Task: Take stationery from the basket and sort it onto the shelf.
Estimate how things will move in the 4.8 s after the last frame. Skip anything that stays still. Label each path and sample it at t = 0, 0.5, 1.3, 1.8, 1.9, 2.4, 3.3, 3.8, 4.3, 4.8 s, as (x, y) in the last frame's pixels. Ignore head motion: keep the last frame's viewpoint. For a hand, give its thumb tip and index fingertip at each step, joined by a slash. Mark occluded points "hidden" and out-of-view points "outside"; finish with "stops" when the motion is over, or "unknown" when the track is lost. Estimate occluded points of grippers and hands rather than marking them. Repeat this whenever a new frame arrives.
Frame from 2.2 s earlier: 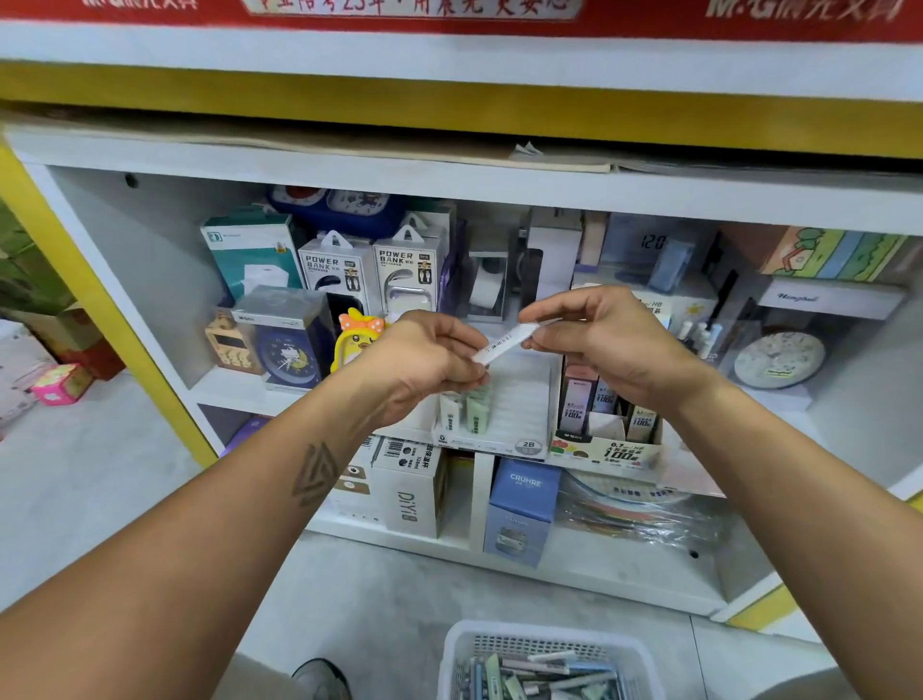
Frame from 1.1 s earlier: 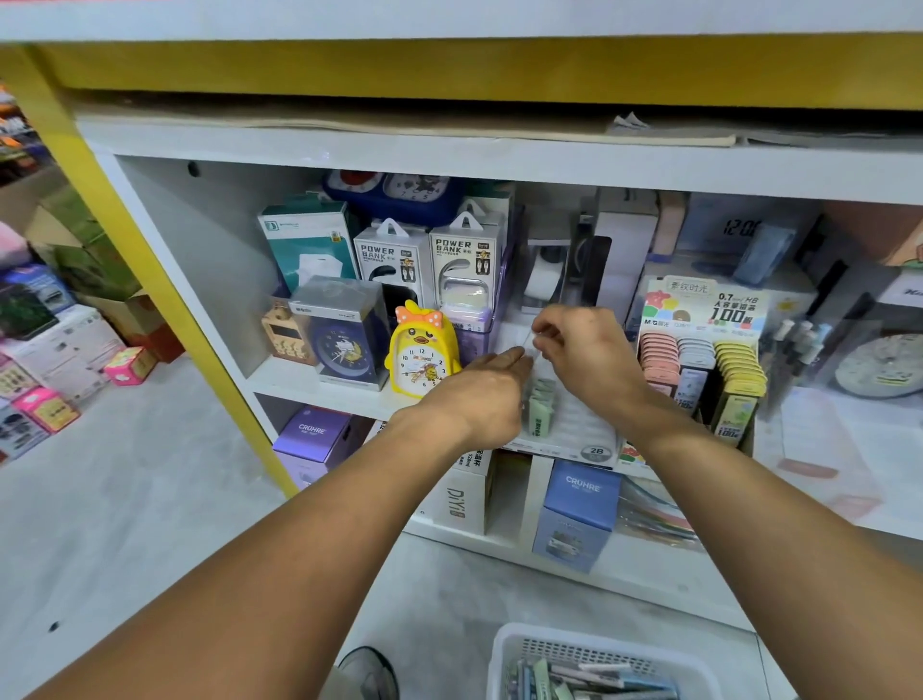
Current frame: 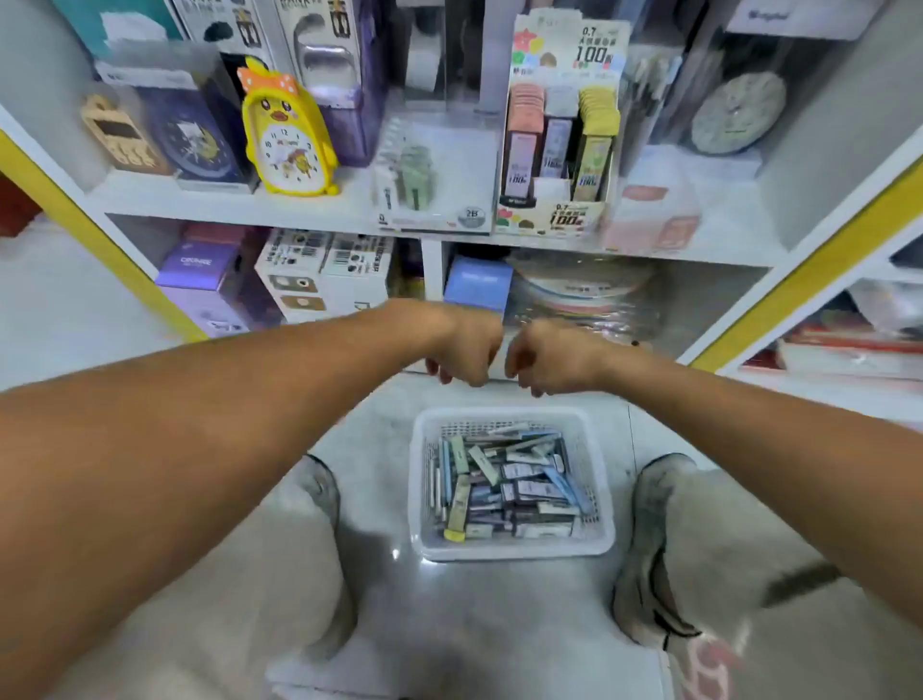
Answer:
bunch of pencils and lead refill cases: hidden hidden hidden (539, 484) (542, 485) (533, 474) (518, 424) (524, 393) (538, 214) (569, 108)
grey mechanical pencil: hidden hidden hidden hidden hidden hidden (514, 513) (558, 475) (648, 266) (690, 106)
left hand: (473, 374)/(467, 376) (494, 496)/(504, 467) (526, 491)/(541, 448) (534, 523)/(548, 465) (535, 523)/(549, 469) (528, 503)/(531, 471) (528, 451)/(537, 416) (529, 424)/(541, 385) (553, 240)/(567, 190) (599, 136)/(591, 91)
right hand: (530, 372)/(511, 380) (567, 504)/(566, 498) (554, 487)/(562, 486) (568, 495)/(566, 494) (567, 499)/(563, 495) (570, 500)/(571, 485) (506, 505)/(497, 501) (552, 492)/(541, 418) (674, 202)/(673, 173) (745, 37)/(740, 14)

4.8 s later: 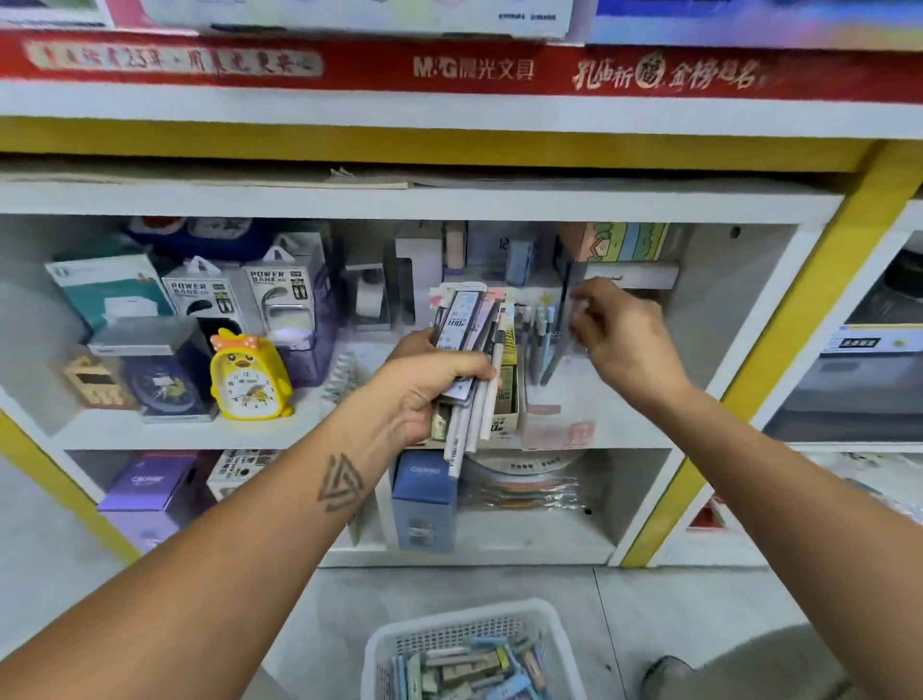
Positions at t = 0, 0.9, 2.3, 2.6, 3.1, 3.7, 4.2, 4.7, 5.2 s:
bunch of pencils and lead refill cases: (467, 364) (469, 353) (464, 342) (463, 341) (465, 344) (468, 343) (449, 343) (369, 322) (331, 331)
grey mechanical pencil: (560, 351) (540, 349) (539, 356) (536, 355) hidden hidden hidden hidden hidden
small blue lead refill case: hidden hidden hidden hidden hidden (496, 325) (497, 331) (469, 315) (389, 362)
left hand: (491, 384)/(483, 349) (493, 371)/(487, 339) (491, 358)/(484, 331) (490, 358)/(484, 331) (492, 362)/(492, 337) (493, 362)/(492, 333) (476, 361)/(476, 332) (396, 343)/(392, 316) (361, 349)/(355, 320)
right hand: (584, 311)/(577, 296) (549, 328)/(545, 328) (534, 318)/(532, 314) (531, 313)/(527, 316) (526, 305)/(518, 309) (503, 305)/(490, 311) (520, 310)/(503, 304) (486, 338)/(491, 317) (372, 364)/(370, 356)

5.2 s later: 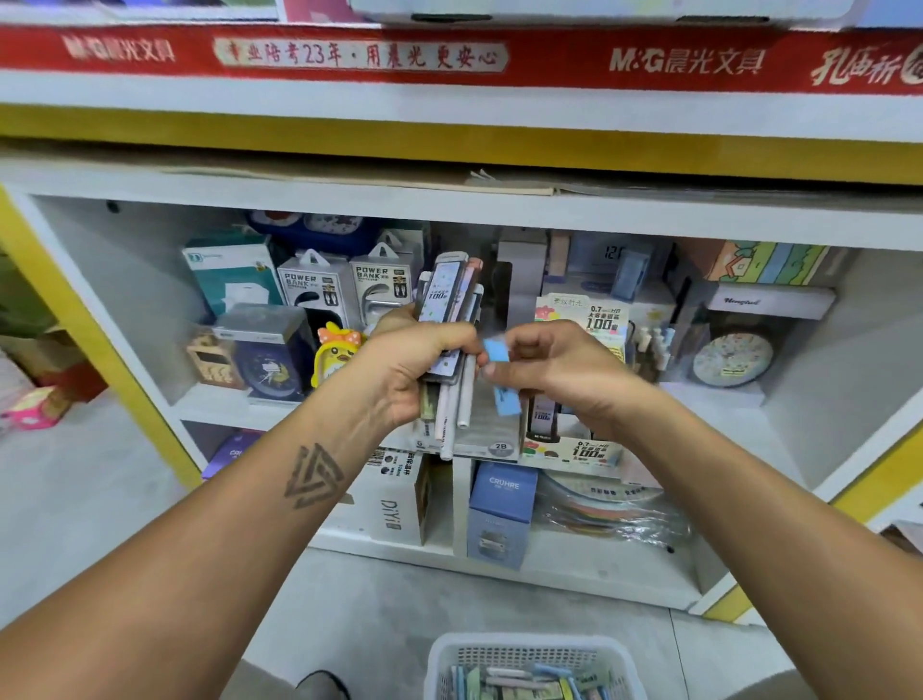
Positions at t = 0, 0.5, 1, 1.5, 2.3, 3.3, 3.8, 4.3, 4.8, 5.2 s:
bunch of pencils and lead refill cases: (447, 339) (367, 330) (388, 330) (401, 347) (393, 362) (409, 359) (456, 364) (534, 352) (601, 360) (599, 369)
small blue lead refill case: (502, 377) (471, 345) (481, 351) (490, 383) (474, 417) (475, 427) hidden hidden hidden hidden
white mechanical pencil: hidden hidden hidden hidden hidden hidden (462, 413) (645, 357) (692, 381) (677, 397)
left hand: (476, 361)/(471, 330) (400, 353)/(398, 327) (417, 356)/(415, 324) (425, 374)/(421, 340) (418, 393)/(417, 361) (434, 390)/(435, 364) (477, 392)/(488, 359) (567, 372)/(565, 346) (624, 386)/(635, 365) (627, 393)/(626, 372)
right hand: (484, 378)/(483, 369) (494, 335)/(490, 329) (504, 361)/(498, 354) (511, 362)/(502, 359) (487, 398)/(481, 392) (486, 453)/(479, 412) (487, 353)/(484, 338) (678, 308)/(683, 295) (728, 343)/(728, 336) (701, 362)/(701, 356)

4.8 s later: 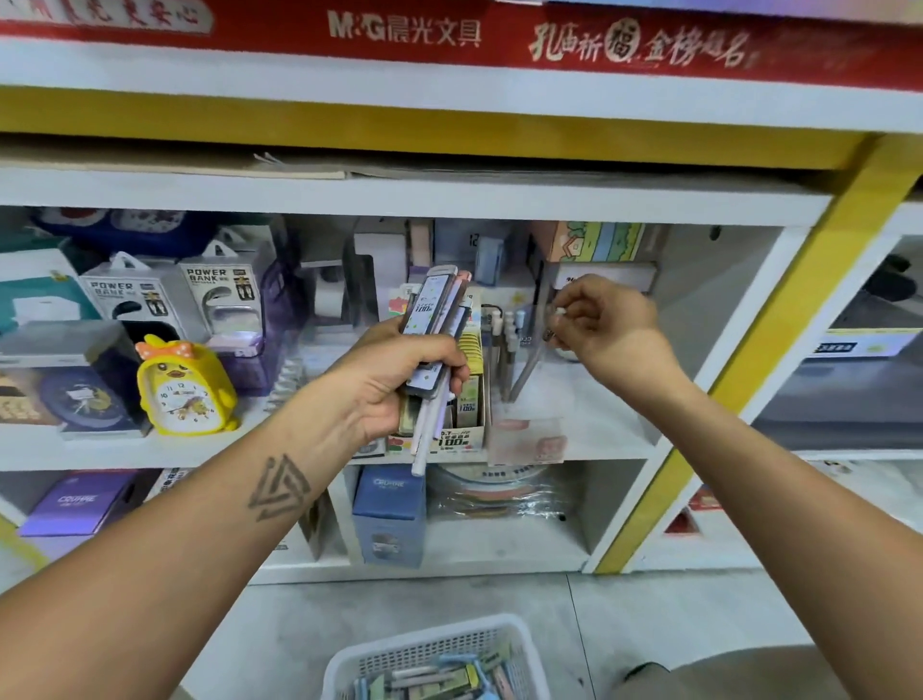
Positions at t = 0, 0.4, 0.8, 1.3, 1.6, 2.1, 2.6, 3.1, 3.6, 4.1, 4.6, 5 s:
white mechanical pencil: (532, 359) (521, 376) hidden hidden hidden hidden hidden hidden hidden hidden hidden hidden
purple mechanical pencil: hidden hidden (447, 402) (448, 411) (511, 354) (534, 355) (535, 347) hidden hidden hidden hidden hidden
white mechanical pencil: hidden hidden hidden hidden (433, 412) (427, 409) (448, 408) (447, 407) (502, 364) (529, 363) (522, 377) hidden
right hand: (560, 319)/(557, 313) (540, 340)/(538, 335) (500, 340)/(488, 320) (471, 340)/(475, 323) (532, 299)/(528, 291) (552, 299)/(545, 297) (553, 317)/(547, 316) (533, 324)/(522, 303) (533, 301)/(526, 303) (560, 312)/(551, 318) (532, 334)/(528, 331) (519, 360)/(521, 355)

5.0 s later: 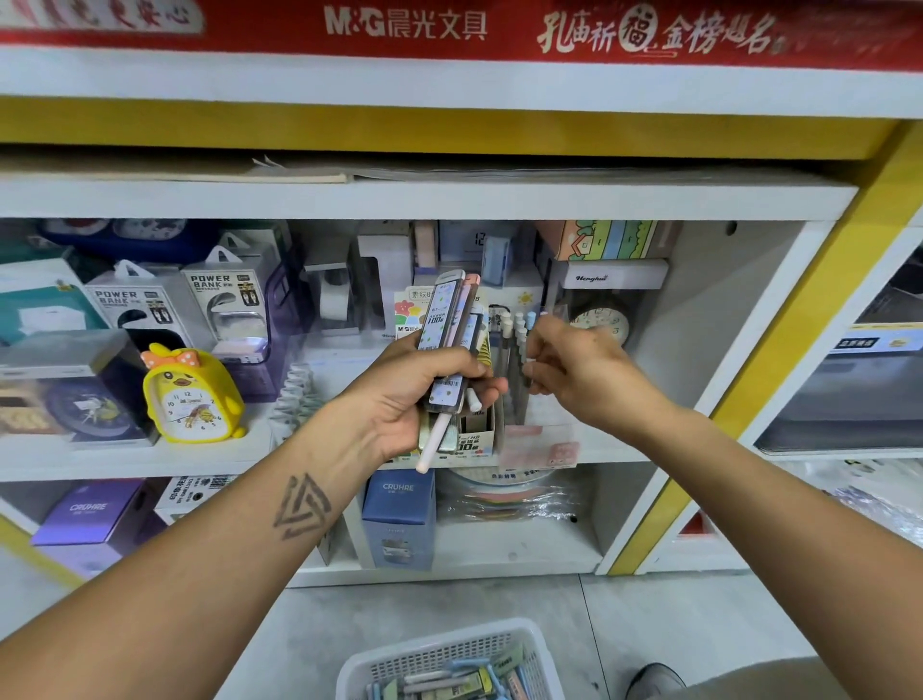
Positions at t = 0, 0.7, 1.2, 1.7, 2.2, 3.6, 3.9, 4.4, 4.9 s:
bunch of pencils and lead refill cases: (448, 355) (438, 345) (411, 356) (412, 335) (429, 345) (418, 340) (395, 332) (394, 336) (423, 346)
grey-blue mechanical pencil: hidden (472, 353) (489, 335) (489, 354) (565, 349) hidden hidden hidden hidden
pale pink mechanical pencil: (438, 426) (425, 438) (421, 428) (438, 402) (452, 414) (454, 412) (448, 399) (498, 372) (532, 331)
left hand: (485, 382)/(485, 361) (471, 374)/(489, 347) (451, 375)/(452, 360) (455, 347)/(440, 327) (472, 359)/(463, 340) (466, 354)/(459, 340) (444, 341)/(434, 322) (438, 344)/(422, 324) (466, 363)/(458, 344)
right hand: (529, 363)/(530, 358) (477, 338)/(485, 312) (486, 318)/(471, 301) (516, 353)/(508, 344) (594, 292)/(605, 285) (503, 357)/(511, 349) (450, 420)/(452, 380) (507, 406)/(492, 285) (548, 294)/(563, 266)

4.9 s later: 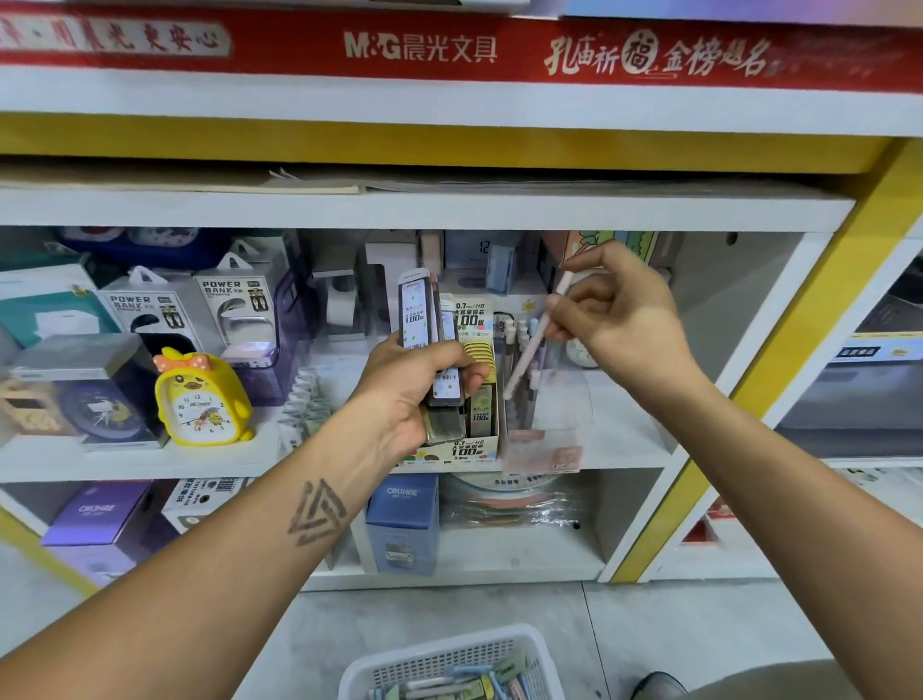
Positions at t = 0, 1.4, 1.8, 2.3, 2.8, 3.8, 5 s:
bunch of pencils and lead refill cases: (430, 352) (400, 355) (297, 348) (205, 370) (188, 378) (280, 345) (349, 363)
small white lead refill case: hidden (445, 347) (425, 351) (337, 368) (309, 355) hidden hidden
black lead box with pale blue label: hidden hidden hidden hidden hidden (343, 350) (443, 386)
left hand: (472, 369)/(464, 350) (432, 375)/(443, 359) (336, 347)/(330, 344) (246, 384)/(239, 370) (230, 391)/(233, 379) (333, 359)/(340, 353) (390, 366)/(390, 355)
right hand: (552, 302)/(567, 275) (459, 345)/(457, 342) (447, 339)/(442, 328) (361, 350)/(355, 341) (322, 344)/(316, 339) (370, 317)/(377, 307) (450, 348)/(451, 354)

